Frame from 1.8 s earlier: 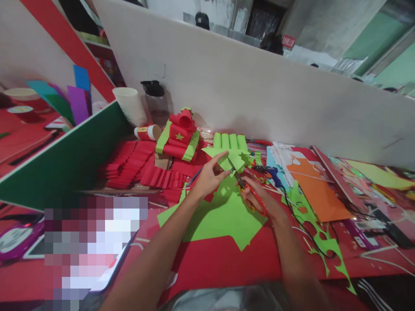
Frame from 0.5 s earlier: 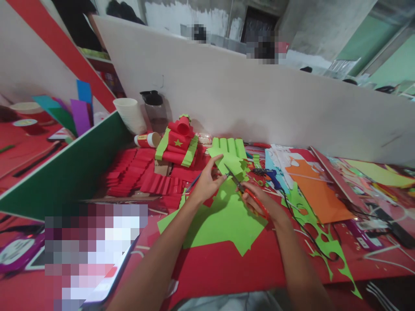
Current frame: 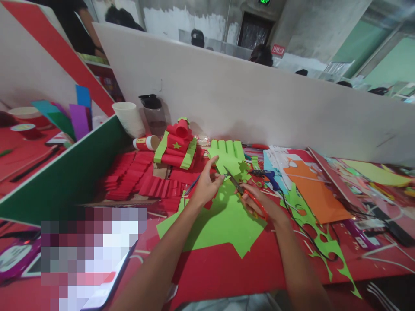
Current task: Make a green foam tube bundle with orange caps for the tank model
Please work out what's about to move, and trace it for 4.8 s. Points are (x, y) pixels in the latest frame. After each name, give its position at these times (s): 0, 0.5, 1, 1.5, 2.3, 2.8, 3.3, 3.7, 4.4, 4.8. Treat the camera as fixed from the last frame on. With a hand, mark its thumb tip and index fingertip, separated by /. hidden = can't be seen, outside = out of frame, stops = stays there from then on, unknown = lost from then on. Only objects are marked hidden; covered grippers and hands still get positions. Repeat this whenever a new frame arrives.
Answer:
scissors with red and yellow handles: (244, 192) (250, 199) (273, 180) (276, 175) (277, 185) (276, 184) (278, 185) (277, 185) (263, 182) (262, 182)
green foam sheet with star cutouts: (228, 165) (224, 166) (233, 174) (234, 183) (246, 197) (245, 195) (247, 195) (250, 201) (250, 206) (250, 206)
left hand: (226, 177)/(219, 158) (219, 175)/(215, 156) (233, 184)/(232, 178) (222, 183)/(227, 173) (228, 176)/(224, 172) (232, 180)/(231, 175) (230, 181)/(231, 174) (229, 181)/(231, 177) (228, 183)/(231, 178) (226, 181)/(227, 180)
right hand: (241, 196)/(235, 193) (264, 204)/(243, 203) (279, 184)/(263, 178) (279, 176)/(268, 169) (262, 187)/(260, 181) (262, 183)/(262, 181) (265, 184)/(270, 190) (264, 185)/(266, 186) (256, 192)/(257, 182) (255, 191)/(255, 180)

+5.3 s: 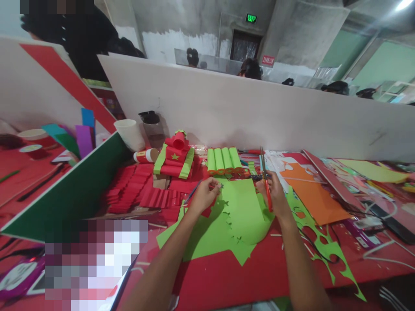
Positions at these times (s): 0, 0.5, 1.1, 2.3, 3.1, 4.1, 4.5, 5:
scissors with red and yellow handles: (266, 181) (247, 210) (241, 206) (235, 203) (235, 202) stops
green foam sheet with star cutouts: (245, 209) (241, 199) (244, 193) (245, 190) (245, 188) stops
right hand: (256, 185)/(260, 174) (250, 204)/(240, 214) (239, 203)/(232, 208) (234, 200)/(227, 203) (234, 202)/(227, 201) (230, 201)/(226, 200) stops

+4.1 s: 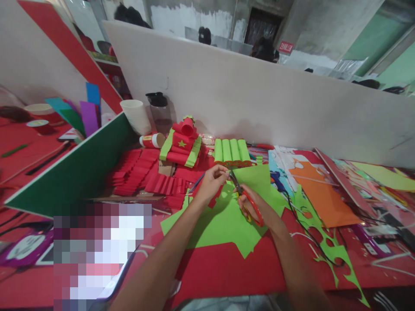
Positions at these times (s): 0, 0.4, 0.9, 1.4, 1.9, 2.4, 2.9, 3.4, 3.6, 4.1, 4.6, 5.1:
scissors with red and yellow handles: (243, 194) (243, 194) (242, 193) (242, 193) (242, 192) (242, 193) (242, 193) (242, 193) (243, 193) (244, 191) (275, 180) (277, 181)
green foam sheet with star cutouts: (255, 181) (255, 181) (256, 181) (256, 177) (252, 170) (252, 170) (251, 169) (251, 169) (252, 170) (254, 172) (252, 174) (252, 175)
left hand: (232, 173)/(229, 174) (231, 173)/(228, 174) (231, 172)/(228, 175) (231, 173)/(229, 177) (232, 175)/(229, 178) (232, 175)/(229, 179) (232, 176)/(229, 179) (231, 174)/(227, 181) (231, 176)/(228, 181) (231, 176)/(228, 180) (234, 178)/(231, 183) (232, 176)/(227, 179)
right hand: (238, 195)/(233, 193) (237, 194)/(233, 194) (236, 196)/(232, 193) (241, 192)/(232, 191) (241, 192)/(232, 190) (239, 193)/(231, 190) (238, 193)/(231, 190) (240, 194)/(232, 190) (240, 195)/(232, 192) (238, 193)/(235, 191) (269, 176)/(265, 175) (271, 178)/(267, 176)

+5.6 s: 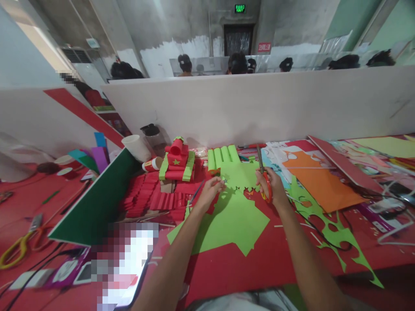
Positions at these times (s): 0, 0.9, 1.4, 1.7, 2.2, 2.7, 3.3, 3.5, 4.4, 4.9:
scissors with red and yellow handles: (263, 175) (272, 173) (253, 189) (254, 189) (262, 188) (256, 180) (239, 187) (242, 183) (244, 181) (241, 187)
green foam sheet with star cutouts: (240, 175) (253, 235) (257, 238) (248, 236) (237, 233) (237, 238) (235, 243) stops
small green foam star: hidden hidden hidden hidden hidden hidden (232, 199) (230, 193) (232, 187) (223, 178)
left hand: (226, 184)/(223, 185) (227, 190)/(224, 193) (235, 196)/(233, 201) (235, 196)/(232, 201) (228, 199)/(226, 202) (225, 201)/(226, 204) (230, 199)/(230, 201) (230, 193)/(230, 194) (233, 191)/(229, 194) (223, 180)/(220, 185)
right hand: (256, 174)/(255, 172) (268, 169)/(263, 170) (248, 200)/(245, 187) (249, 201)/(245, 188) (260, 195)/(253, 191) (249, 188)/(249, 179) (231, 198)/(233, 187) (234, 192)/(237, 182) (236, 188)/(240, 180) (237, 189)/(236, 188)

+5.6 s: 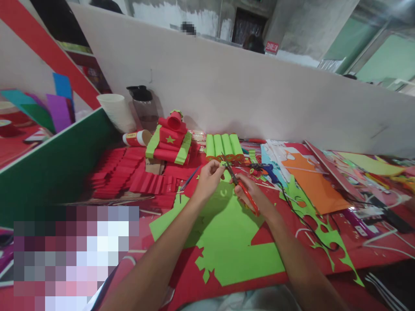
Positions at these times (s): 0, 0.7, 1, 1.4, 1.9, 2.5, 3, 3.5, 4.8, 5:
scissors with red and yellow handles: (237, 182) (236, 181) (237, 182) (239, 182) (250, 174) (253, 174) (239, 184) stops
small green foam star: (223, 164) (222, 163) (223, 163) (225, 165) (236, 181) (237, 179) (226, 166) (222, 163) stops
left hand: (226, 166)/(222, 171) (225, 165)/(221, 171) (225, 166)/(221, 171) (227, 168)/(223, 173) (240, 184)/(235, 187) (239, 182)/(236, 185) (228, 169)/(225, 172) (224, 167)/(221, 170) stops
right hand: (233, 188)/(230, 184) (231, 185)/(229, 183) (232, 186)/(231, 185) (232, 188)/(235, 187) (238, 182)/(243, 175) (240, 181)/(244, 172) (235, 189)/(233, 183) (233, 192)/(232, 186) (234, 190)/(233, 187) (234, 188)/(233, 187)

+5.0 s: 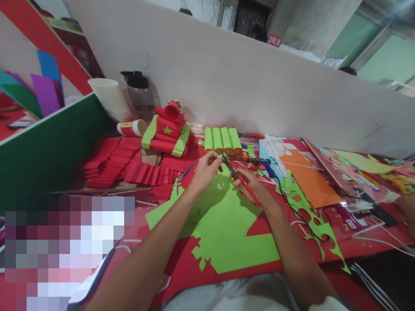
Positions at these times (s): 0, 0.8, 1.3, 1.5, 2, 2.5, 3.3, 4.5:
scissors with red and yellow handles: (237, 177) (238, 177) (237, 177) (236, 177) (236, 177) (250, 167) (248, 167) (235, 175)
small green foam star: (220, 156) (223, 156) (223, 157) (223, 157) (223, 157) (233, 172) (234, 173) (222, 155)
left hand: (224, 160)/(219, 163) (226, 161)/(221, 165) (226, 161)/(221, 167) (226, 161)/(221, 167) (226, 161)/(221, 167) (233, 176)/(233, 181) (234, 172)/(232, 177) (223, 157)/(219, 161)
right hand: (232, 180)/(231, 180) (235, 178)/(232, 180) (236, 178)/(230, 180) (237, 178)/(230, 179) (235, 178)/(229, 180) (240, 170)/(241, 166) (238, 173)/(240, 162) (230, 180)/(229, 177)

